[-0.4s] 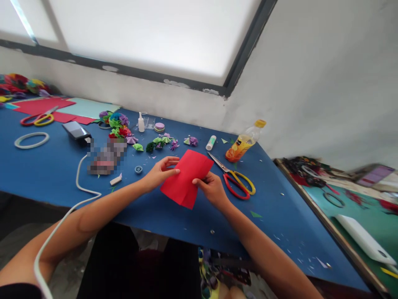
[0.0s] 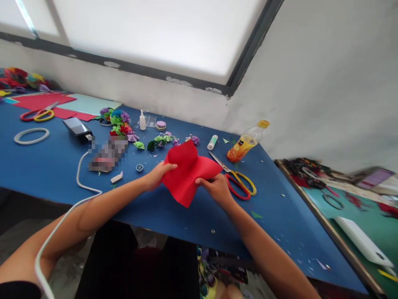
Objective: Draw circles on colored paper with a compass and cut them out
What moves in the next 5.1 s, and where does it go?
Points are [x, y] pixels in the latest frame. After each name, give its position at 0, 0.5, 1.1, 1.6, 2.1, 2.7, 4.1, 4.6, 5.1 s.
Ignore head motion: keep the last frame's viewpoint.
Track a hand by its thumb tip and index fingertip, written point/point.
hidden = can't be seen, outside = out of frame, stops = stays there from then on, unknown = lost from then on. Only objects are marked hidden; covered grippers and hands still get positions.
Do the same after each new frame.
red paper sheet: [188, 173] [191, 157] [191, 155] [180, 155] [186, 160] [183, 161] [179, 195] [176, 212] [175, 210]
left hand: [178, 166]/[183, 163] [170, 154]/[172, 156] [175, 156]/[174, 158] [172, 152]/[171, 154] [182, 167]/[182, 163] [166, 148]/[169, 152] [135, 162]/[131, 155] [191, 240]/[190, 205] [169, 242]/[181, 226]
right hand: [192, 179]/[196, 179] [215, 160]/[217, 156] [204, 166]/[223, 148] [196, 174]/[189, 171] [187, 178]/[186, 179] [201, 165]/[198, 167] [224, 191]/[228, 198] [220, 199]/[219, 201] [222, 175]/[218, 175]

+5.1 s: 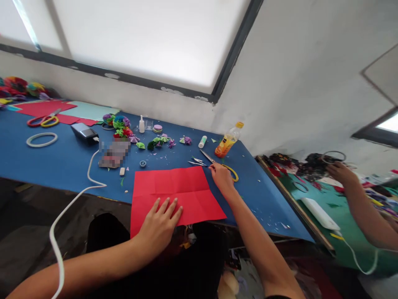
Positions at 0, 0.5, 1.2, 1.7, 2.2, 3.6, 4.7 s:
red paper sheet: [175, 196] [201, 195] [198, 193] hidden hidden [196, 192] [196, 191]
metal drawing compass with blue top: [199, 163] [207, 153] [172, 157] stops
left hand: [172, 220]/[181, 208] [196, 221]/[200, 206] [186, 202]/[183, 187] unknown
right hand: [211, 167]/[208, 168] [218, 147]/[217, 146] [180, 153]/[177, 153] [177, 152]/[174, 153] stops

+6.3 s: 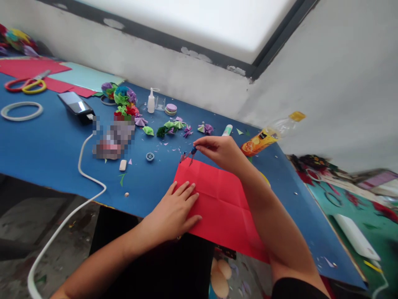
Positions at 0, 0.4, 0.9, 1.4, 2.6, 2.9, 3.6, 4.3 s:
metal drawing compass with blue top: [189, 154] [189, 155] [189, 155] [194, 154] [193, 154] [188, 155] [199, 158] [197, 157]
right hand: [198, 145]/[192, 146] [198, 146]/[191, 145] [197, 145]/[190, 145] [202, 146]/[199, 147] [193, 141]/[192, 144] [189, 148]/[187, 149] [211, 151]/[199, 154] [216, 153]/[199, 146]

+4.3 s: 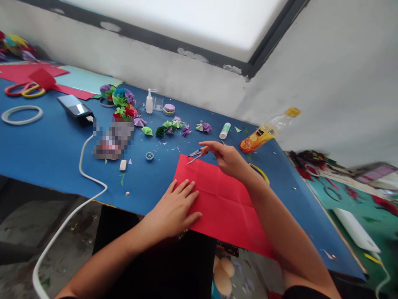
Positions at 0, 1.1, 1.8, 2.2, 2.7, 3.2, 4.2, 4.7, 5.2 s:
metal drawing compass with blue top: [195, 155] [194, 154] [194, 154] [196, 152] [198, 155] [199, 162] [193, 153] [198, 163] [217, 163]
right hand: [214, 151]/[198, 144] [203, 147]/[195, 146] [202, 147]/[194, 147] [199, 148]/[196, 139] [207, 147]/[197, 142] [206, 157]/[200, 154] [185, 137]/[194, 141] [199, 151]/[197, 154] [226, 155]/[223, 156]

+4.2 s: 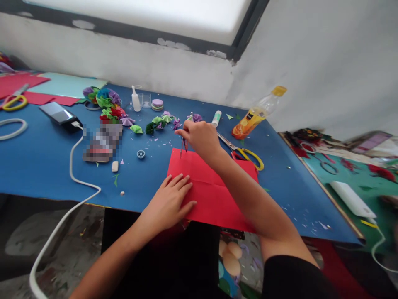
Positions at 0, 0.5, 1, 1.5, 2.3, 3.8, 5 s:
metal drawing compass with blue top: [184, 145] [188, 154] [208, 152] [205, 155] [203, 155] [200, 154] [203, 152]
right hand: [173, 130]/[184, 133] [187, 142]/[186, 146] [215, 143]/[213, 144] [208, 144]/[206, 145] [204, 144]/[204, 145] [198, 147]/[198, 149] [204, 140]/[207, 145]

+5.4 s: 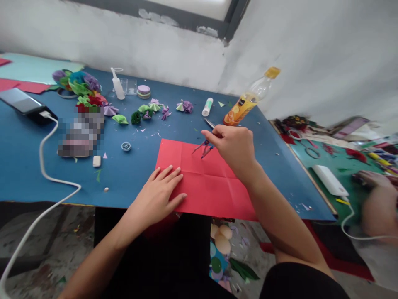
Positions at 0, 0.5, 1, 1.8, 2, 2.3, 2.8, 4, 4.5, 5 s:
red paper sheet: [204, 177] [204, 177] [204, 177] [204, 176] [202, 177] [197, 179] [194, 178] stops
metal drawing compass with blue top: [203, 147] [196, 155] [205, 147] [187, 143] [190, 131] [168, 160] [159, 170] [154, 172] [173, 173] [161, 191]
left hand: [184, 192]/[183, 175] [184, 193]/[183, 175] [184, 193]/[183, 176] [184, 192]/[184, 176] [178, 205]/[187, 197] [161, 211]/[166, 207] [159, 207]/[163, 206] stops
right hand: [202, 130]/[212, 140] [197, 140]/[212, 151] [206, 130]/[211, 137] [192, 135]/[181, 133] [201, 121]/[192, 122] [182, 144]/[174, 147] [169, 156]/[162, 159] [160, 155]/[153, 162] [183, 169]/[182, 169] [152, 183]/[174, 177]

